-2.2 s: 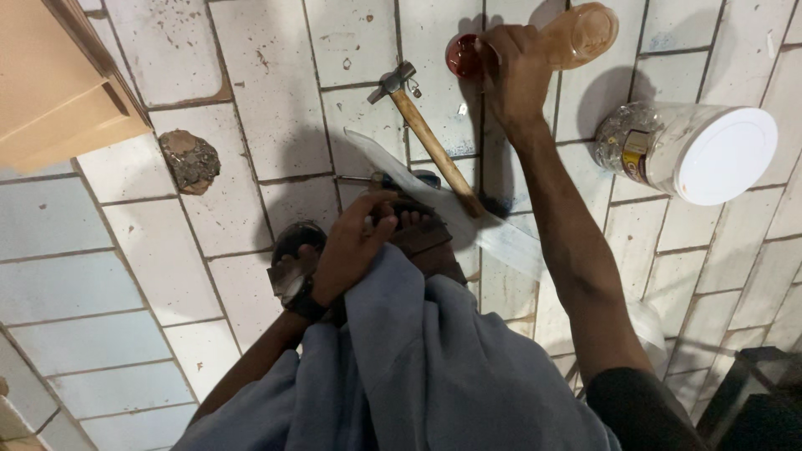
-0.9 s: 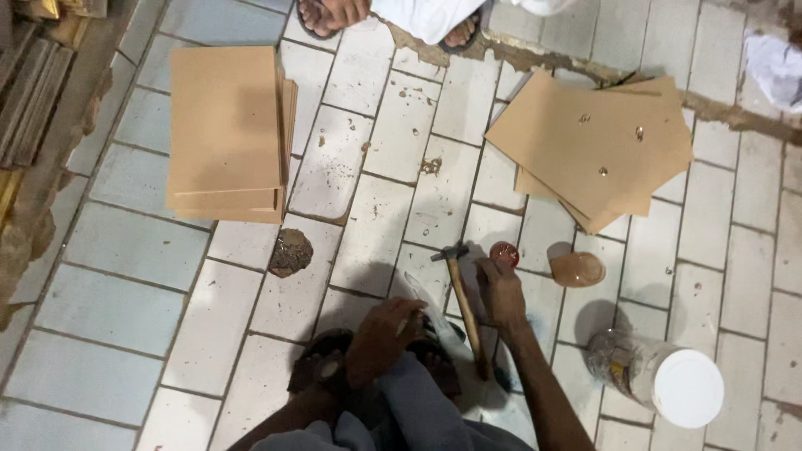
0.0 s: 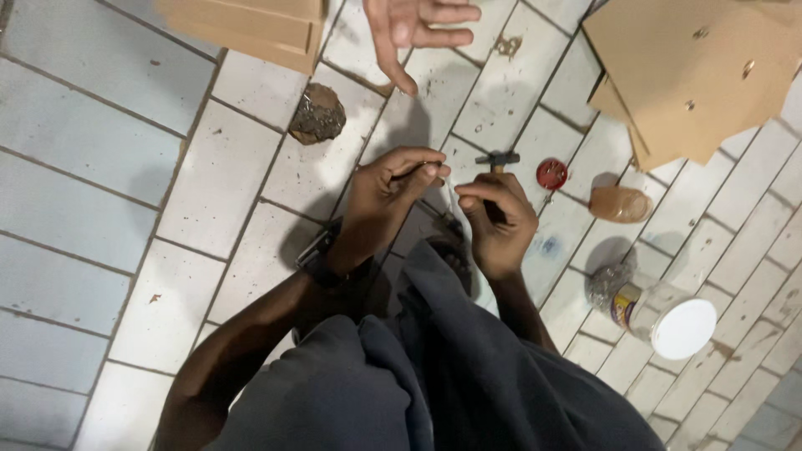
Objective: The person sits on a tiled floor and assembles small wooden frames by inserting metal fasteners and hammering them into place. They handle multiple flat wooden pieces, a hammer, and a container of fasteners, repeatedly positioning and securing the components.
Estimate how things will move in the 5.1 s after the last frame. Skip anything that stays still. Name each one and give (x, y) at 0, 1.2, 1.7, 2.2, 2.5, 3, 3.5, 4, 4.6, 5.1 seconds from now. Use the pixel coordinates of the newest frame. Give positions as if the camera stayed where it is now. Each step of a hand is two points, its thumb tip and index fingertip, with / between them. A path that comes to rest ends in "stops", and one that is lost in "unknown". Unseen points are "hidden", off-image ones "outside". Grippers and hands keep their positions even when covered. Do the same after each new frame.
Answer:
tan rectangular backing board: (244, 15) (244, 15) (244, 15) (244, 15) (244, 15) (244, 15) (244, 15) (244, 15) (244, 15) outside
small metal D-ring hanger: (442, 175) hidden (423, 219) (429, 219) (433, 217) (438, 216) (443, 224) (508, 230) (505, 218) (482, 210)
left hand: (427, 174)/(437, 163) (439, 166)/(443, 160) (420, 216)/(419, 206) (424, 220)/(423, 209) (431, 221)/(429, 212) (436, 222)/(434, 214) (442, 228)/(440, 219) (503, 225)/(509, 213) (486, 227)/(508, 216) (341, 41)/outside
right hand: (460, 195)/(465, 187) (464, 182)/(471, 167) (462, 225)/(468, 217) (541, 216)/(551, 209) (541, 222)/(549, 216) (524, 246)/(530, 238) (536, 243)/(537, 242) (507, 241)/(513, 235) (502, 225)/(510, 214) (498, 213)/(501, 204)

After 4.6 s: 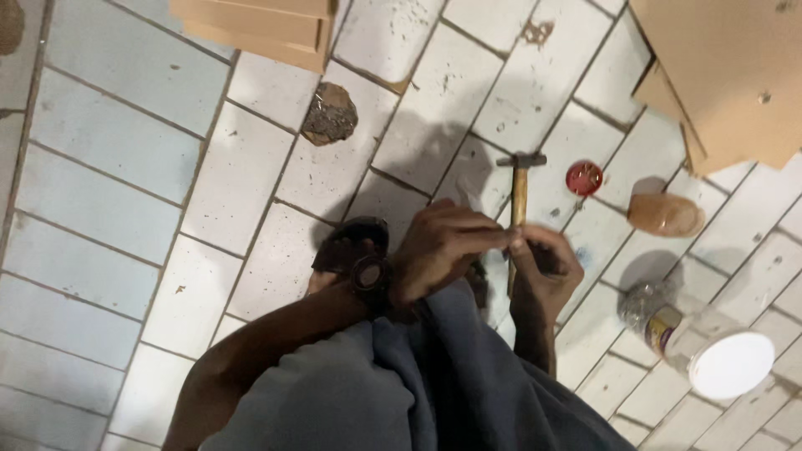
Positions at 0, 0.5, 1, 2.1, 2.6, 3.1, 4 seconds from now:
tan rectangular backing board: (257, 15) outside outside (376, 117) (378, 124) (375, 129) (363, 133)
small metal D-ring hanger: (515, 233) (498, 218) (508, 221) (425, 162) (428, 171) (430, 168) (421, 173)
left hand: (492, 244)/(516, 235) (353, 38)/outside (341, 10)/outside (370, 233)/(373, 226) (371, 255)/(381, 239) (374, 257)/(380, 244) (379, 252)/(389, 251)
right hand: (514, 239)/(524, 228) (516, 223)/(519, 213) (523, 220)/(525, 212) (430, 162)/(429, 161) (433, 165)/(429, 165) (442, 164)/(429, 162) (422, 166)/(428, 157)

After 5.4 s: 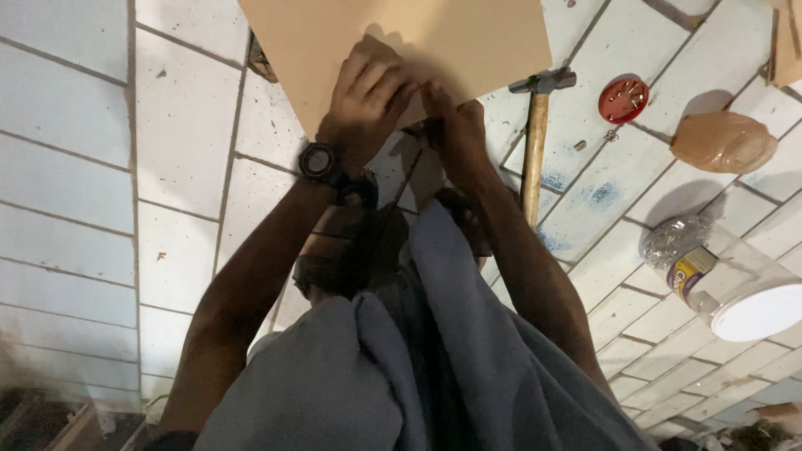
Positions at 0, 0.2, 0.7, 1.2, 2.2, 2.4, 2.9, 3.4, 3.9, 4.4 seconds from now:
wooden-handled hammer: (535, 147) (535, 147) (535, 147) (535, 147) (535, 147) (535, 147) (535, 147) (531, 147) (469, 140) (460, 117)
black-handled screwdriver: hidden (438, 150) (463, 152) (424, 136) (414, 126) (414, 126) (419, 118) (454, 173) stops
tan rectangular backing board: (395, 31) (382, 34) (392, 48) (391, 56) (383, 43) (381, 39) (376, 38) (380, 32) (383, 23) (384, 17)
left hand: (412, 85)/(407, 77) (404, 91)/(401, 83) (399, 92)/(398, 87) (402, 94)/(400, 87) (402, 86)/(400, 75) (401, 86)/(399, 76) (396, 81)/(393, 76) (405, 76)/(401, 73) (415, 110)/(369, 0) (408, 113)/outside
right hand: (434, 90)/(426, 116) (449, 157)/(452, 139) (461, 173)/(466, 137) (421, 152)/(424, 116) (412, 141)/(415, 110) (414, 139)/(418, 110) (437, 143)/(424, 96) (511, 161)/(552, 139) (486, 175)/(505, 149) (475, 144)/(486, 125)

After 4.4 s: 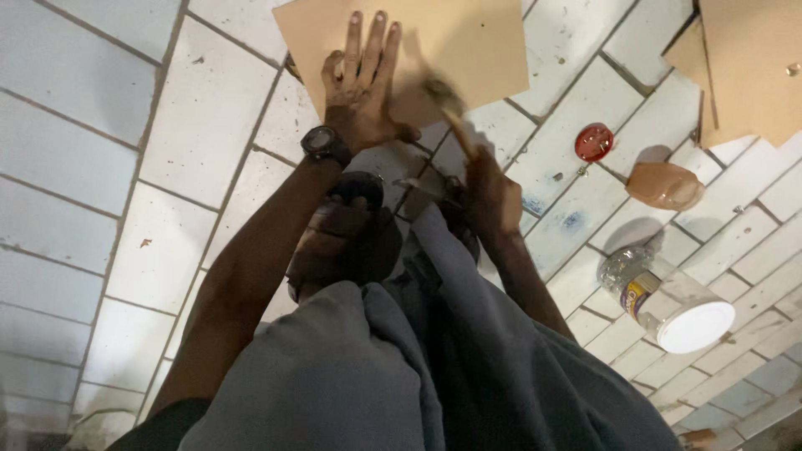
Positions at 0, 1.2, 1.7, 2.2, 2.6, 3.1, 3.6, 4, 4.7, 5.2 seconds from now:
wooden-handled hammer: (466, 142) (462, 156) (514, 199) stops
tan rectangular backing board: (407, 50) (411, 40) (419, 26) (490, 60) (466, 65) stops
small metal D-ring hanger: hidden hidden outside (478, 19) (479, 19) (479, 19) (479, 19) (479, 19) hidden hidden
small metal D-ring hanger: (583, 172) (583, 172) (583, 172) (579, 173) (488, 210) (467, 206) (466, 197) (466, 201) (476, 174) (490, 195)
left hand: (413, 134)/(391, 28) (407, 132)/(383, 36) (350, 12)/(356, 2) (480, 125)/(503, 81) (475, 208)/(472, 203) (451, 201)/(451, 208) (453, 202)/(455, 188) (454, 202)/(457, 191) (470, 183)/(469, 166) (478, 194)/(487, 179)
right hand: (471, 168)/(482, 153) (467, 179)/(480, 163) (537, 218)/(543, 210) (569, 179)/(576, 176) (491, 212)/(495, 205) (455, 226)/(475, 209) (592, 150)/(598, 143) (577, 148)/(587, 141) (547, 180)/(555, 172) (483, 197)/(491, 194)

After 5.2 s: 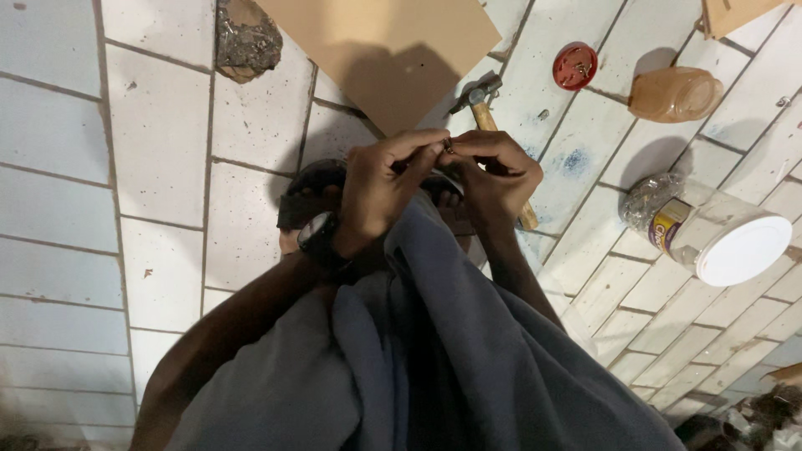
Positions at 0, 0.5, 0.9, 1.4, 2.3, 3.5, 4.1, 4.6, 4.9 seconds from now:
black-handled screwdriver: (440, 161) (440, 161) (440, 161) (440, 161) (440, 161) (426, 151) (423, 125) (416, 128) (415, 130)
tan rectangular backing board: (382, 31) (382, 31) (369, 30) (357, 36) (354, 47) (387, 46) (391, 56) stops
small metal D-ring hanger: (447, 145) (441, 141) (495, 57) (450, 83) (394, 87) hidden hidden hidden hidden
left hand: (436, 147)/(443, 129) (430, 149)/(430, 117) (364, 109)/(334, 97) (343, 65)/(322, 62) (356, 78)/(332, 73) (387, 66)/(386, 58) (387, 76)/(383, 70) stops
right hand: (452, 150)/(457, 145) (448, 153)/(450, 143) (497, 51)/(494, 45) (466, 78)/(450, 72) (397, 76)/(402, 59) (425, 158)/(430, 135) (421, 144)/(421, 105) (415, 141)/(414, 105) (415, 142)/(413, 104)

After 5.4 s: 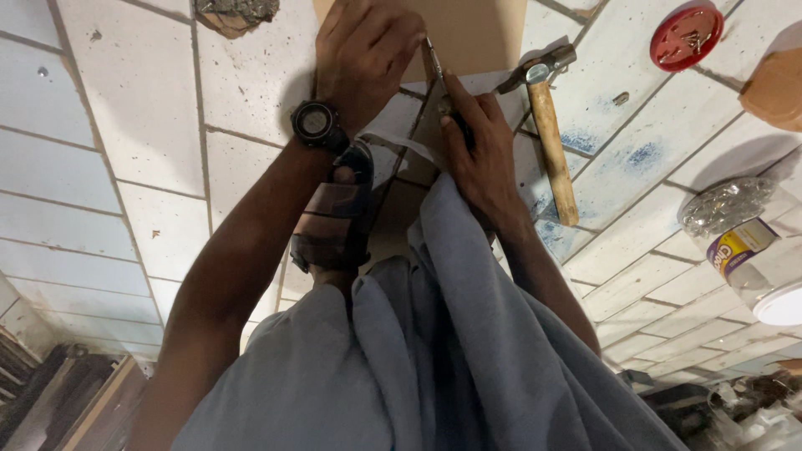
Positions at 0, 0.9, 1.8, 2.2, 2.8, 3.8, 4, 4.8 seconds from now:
wooden-handled hammer: (550, 135) (550, 135) (550, 135) (550, 135) (610, 108) (550, 87) (504, 72) (579, 68)
black-handled screwdriver: (449, 104) (449, 100) (453, 74) (483, 106) (489, 150) stops
tan rectangular backing board: (432, 18) (430, 19) (427, 3) outside outside outside outside outside
left hand: (415, 29)/(416, 27) (416, 31)/(417, 28) (421, 17)/(413, 12) (416, 12)/(416, 8) (428, 27)/outside (379, 16)/outside outside (435, 46)/outside
right hand: (448, 121)/(450, 73) (448, 117)/(450, 71) (454, 97)/(449, 53) (478, 130)/(476, 85) (570, 184)/(565, 181) (530, 142)/(525, 142) (516, 148)/(516, 149) (554, 149)/(562, 146)

